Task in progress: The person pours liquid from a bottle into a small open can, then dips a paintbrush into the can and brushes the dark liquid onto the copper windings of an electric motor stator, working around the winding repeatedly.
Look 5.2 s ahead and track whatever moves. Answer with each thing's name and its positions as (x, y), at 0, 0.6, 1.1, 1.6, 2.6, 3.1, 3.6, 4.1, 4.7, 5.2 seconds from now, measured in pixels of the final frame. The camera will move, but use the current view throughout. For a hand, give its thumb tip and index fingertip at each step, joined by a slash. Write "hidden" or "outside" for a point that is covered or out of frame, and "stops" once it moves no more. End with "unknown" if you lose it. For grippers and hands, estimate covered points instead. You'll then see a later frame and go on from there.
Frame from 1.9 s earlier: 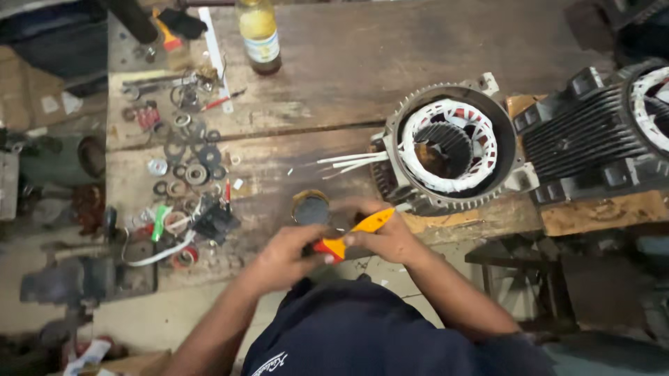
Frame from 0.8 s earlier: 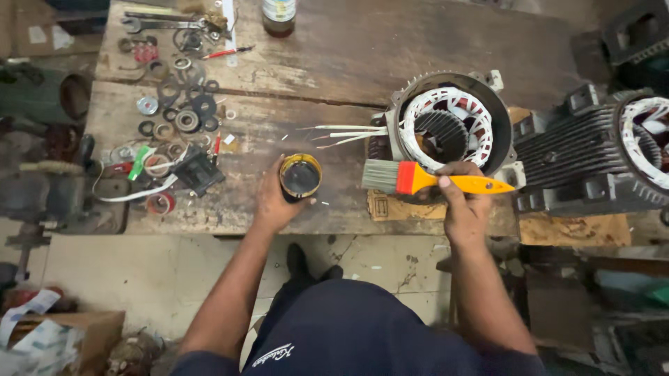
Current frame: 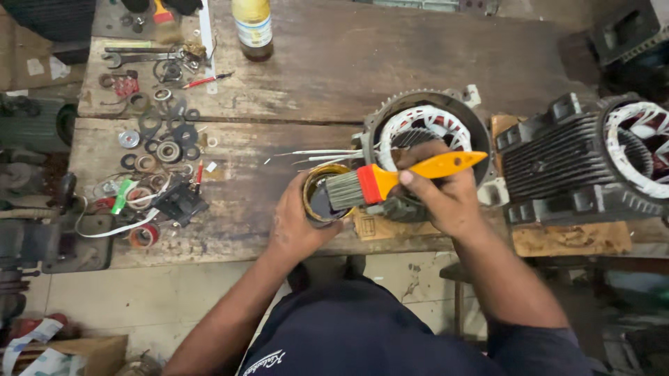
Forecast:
yellow-handled paintbrush with red ferrule: (402, 178) (474, 121) (471, 90) (450, 79) (432, 69) (456, 72) (485, 94) (458, 115) (461, 108) (426, 113)
small open yellow-rimmed can: (328, 193) (373, 166) (372, 156) (370, 147) (363, 132) (352, 129) (343, 129) (327, 125) (331, 126) (334, 125)
left hand: (342, 220)/(310, 169) (429, 185)/(390, 136) (420, 166)/(382, 107) (405, 146)/(375, 80) (395, 127)/(364, 65) (390, 127)/(357, 68) (383, 124)/(346, 69) (371, 118)/(329, 67) (366, 117)/(330, 64) (357, 120)/(319, 64)
right hand: (405, 176)/(406, 164) (471, 125)/(474, 118) (470, 89)/(468, 79) (448, 78)/(448, 71) (435, 61)/(438, 58) (474, 58)/(468, 54) (509, 81)/(499, 77) (468, 110)/(465, 105) (468, 103)/(464, 98) (432, 112)/(433, 109)

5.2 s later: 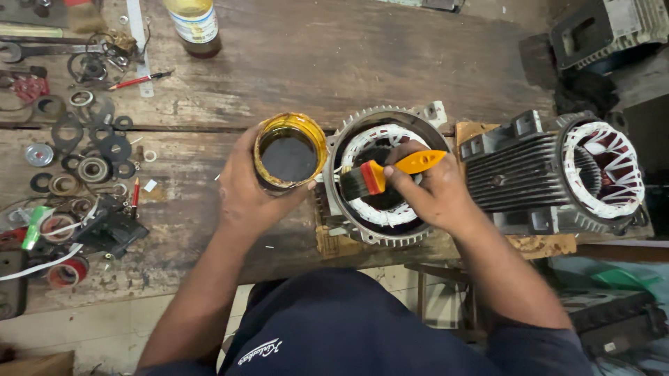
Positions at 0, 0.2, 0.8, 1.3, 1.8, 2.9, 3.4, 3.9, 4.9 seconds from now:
yellow-handled paintbrush with red ferrule: (389, 172) (419, 160) (418, 174) (432, 154) (476, 101) (412, 96) (442, 133) (414, 162) (380, 194)
small open yellow-rimmed can: (290, 153) (291, 154) (332, 144) (347, 139) (344, 142) (336, 136) (327, 129) (319, 132) (310, 155)
left hand: (311, 182)/(263, 123) (313, 182)/(261, 122) (351, 173)/(312, 112) (369, 166)/(329, 109) (363, 170)/(320, 114) (349, 166)/(314, 109) (342, 158)/(301, 101) (336, 161)/(292, 104) (329, 181)/(280, 131)
right hand: (396, 172)/(396, 168) (418, 155)/(420, 154) (423, 177)/(420, 169) (440, 156)/(436, 149) (479, 102)/(480, 87) (424, 83)/(422, 76) (461, 122)/(456, 114) (424, 156)/(422, 149) (375, 209)/(374, 191)

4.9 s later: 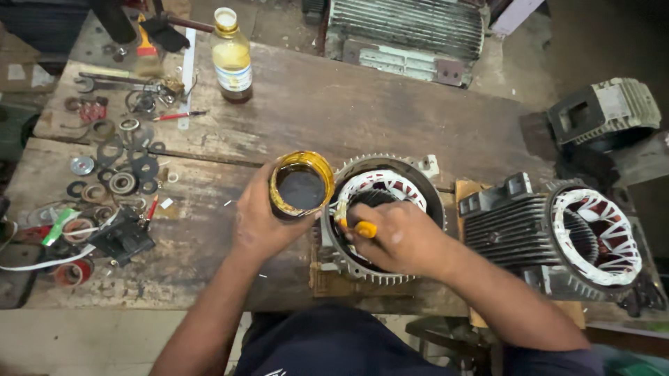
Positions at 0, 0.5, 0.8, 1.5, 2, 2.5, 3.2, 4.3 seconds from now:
yellow-handled paintbrush with red ferrule: (362, 228) (339, 258) (340, 253) (403, 218) (416, 213) (397, 207) (408, 198) (388, 160)
small open yellow-rimmed can: (301, 185) (277, 189) (281, 190) (314, 190) (330, 185) (333, 174) (332, 176) (341, 180)
left hand: (317, 212)/(276, 160) (293, 217)/(251, 162) (295, 217)/(256, 161) (328, 218)/(293, 162) (346, 211)/(308, 157) (348, 202)/(314, 149) (347, 201)/(312, 149) (351, 208)/(326, 149)
right hand: (355, 242)/(356, 224) (339, 270)/(333, 245) (350, 273)/(343, 250) (410, 224)/(408, 218) (410, 207)/(411, 207) (400, 203)/(399, 203) (408, 195)/(404, 190) (391, 161)/(388, 152)

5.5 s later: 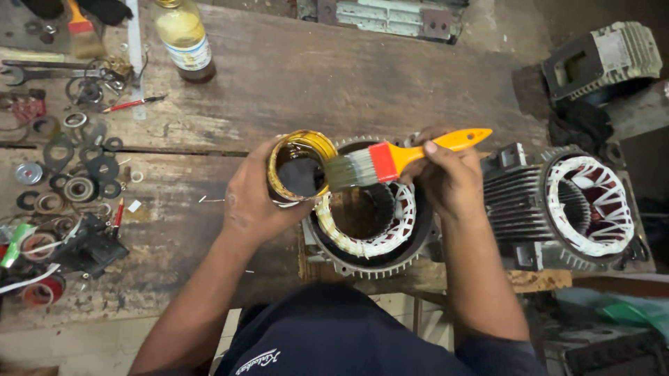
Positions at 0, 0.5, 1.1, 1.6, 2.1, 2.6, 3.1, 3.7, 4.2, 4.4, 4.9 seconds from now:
yellow-handled paintbrush with red ferrule: (408, 156) (389, 176) (384, 170) (326, 205) (324, 189) (348, 150) (342, 167) (383, 196) (393, 193) (430, 198) (417, 192)
small open yellow-rimmed can: (301, 168) (274, 151) (261, 151) (235, 152) (226, 151) (213, 148) (185, 131) (236, 145) (319, 202) (334, 219) (355, 223)
left hand: (316, 197)/(281, 137) (293, 182)/(249, 120) (278, 183)/(234, 121) (255, 182)/(207, 122) (246, 183)/(197, 120) (235, 177)/(184, 116) (203, 163)/(155, 94) (254, 181)/(208, 112) (341, 228)/(289, 175) (359, 241)/(309, 194) (379, 242)/(329, 198)
right hand: (433, 147)/(424, 139) (402, 172)/(401, 166) (388, 170)/(387, 164) (326, 212)/(330, 201) (326, 196)/(330, 184) (343, 146)/(352, 142) (344, 165)/(352, 163) (387, 202)/(389, 189) (406, 208)/(389, 191) (432, 210)/(426, 197) (427, 204)/(420, 193)

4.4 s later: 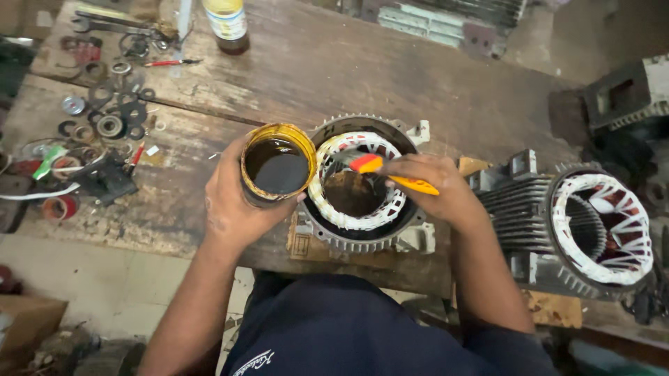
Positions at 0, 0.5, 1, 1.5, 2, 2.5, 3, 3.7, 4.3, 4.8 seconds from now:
yellow-handled paintbrush with red ferrule: (385, 171) (376, 166) (393, 152) (458, 116) (363, 122) (386, 96) (413, 80) (375, 108) (371, 125) (381, 150)
small open yellow-rimmed can: (277, 164) (293, 169) (301, 165) (313, 160) (317, 158) (316, 154) (310, 150) (280, 148) (277, 161) (273, 171)
left hand: (301, 193)/(254, 133) (318, 196)/(268, 136) (324, 193)/(273, 134) (331, 189)/(289, 129) (333, 190)/(293, 126) (330, 186)/(292, 122) (327, 179)/(286, 121) (305, 174)/(252, 122) (303, 189)/(249, 135) (300, 197)/(245, 143)
right hand: (387, 184)/(381, 168) (386, 180)/(379, 166) (393, 158)/(390, 144) (478, 120)/(475, 103) (363, 123)/(357, 115) (391, 85)/(389, 89) (430, 67)/(419, 65) (386, 107)/(377, 101) (383, 131)/(373, 117) (385, 165)/(378, 153)

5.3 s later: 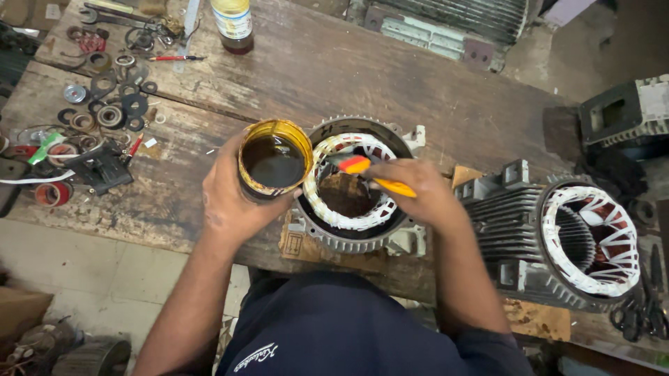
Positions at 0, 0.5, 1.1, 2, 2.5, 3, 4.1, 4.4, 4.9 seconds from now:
yellow-handled paintbrush with red ferrule: (371, 172) (379, 173) (374, 162) (455, 123) (310, 95) (365, 77) (405, 103) (399, 110) (350, 85)
small open yellow-rimmed can: (274, 159) (276, 158) (277, 158) (287, 146) (288, 127) (289, 117) (264, 73) (258, 66) (245, 67)
left hand: (298, 189)/(247, 128) (298, 186)/(248, 125) (300, 190)/(250, 131) (304, 179)/(267, 114) (298, 164)/(271, 91) (301, 155)/(270, 82) (278, 109)/(245, 40) (271, 100)/(239, 33) (260, 103)/(227, 36)
right hand: (380, 183)/(375, 173) (378, 185)/(374, 168) (377, 172)/(376, 159) (467, 122)/(464, 111) (308, 88)/(310, 86) (373, 64)/(370, 74) (421, 104)/(414, 95) (412, 111)/(407, 102) (360, 96)/(351, 83)

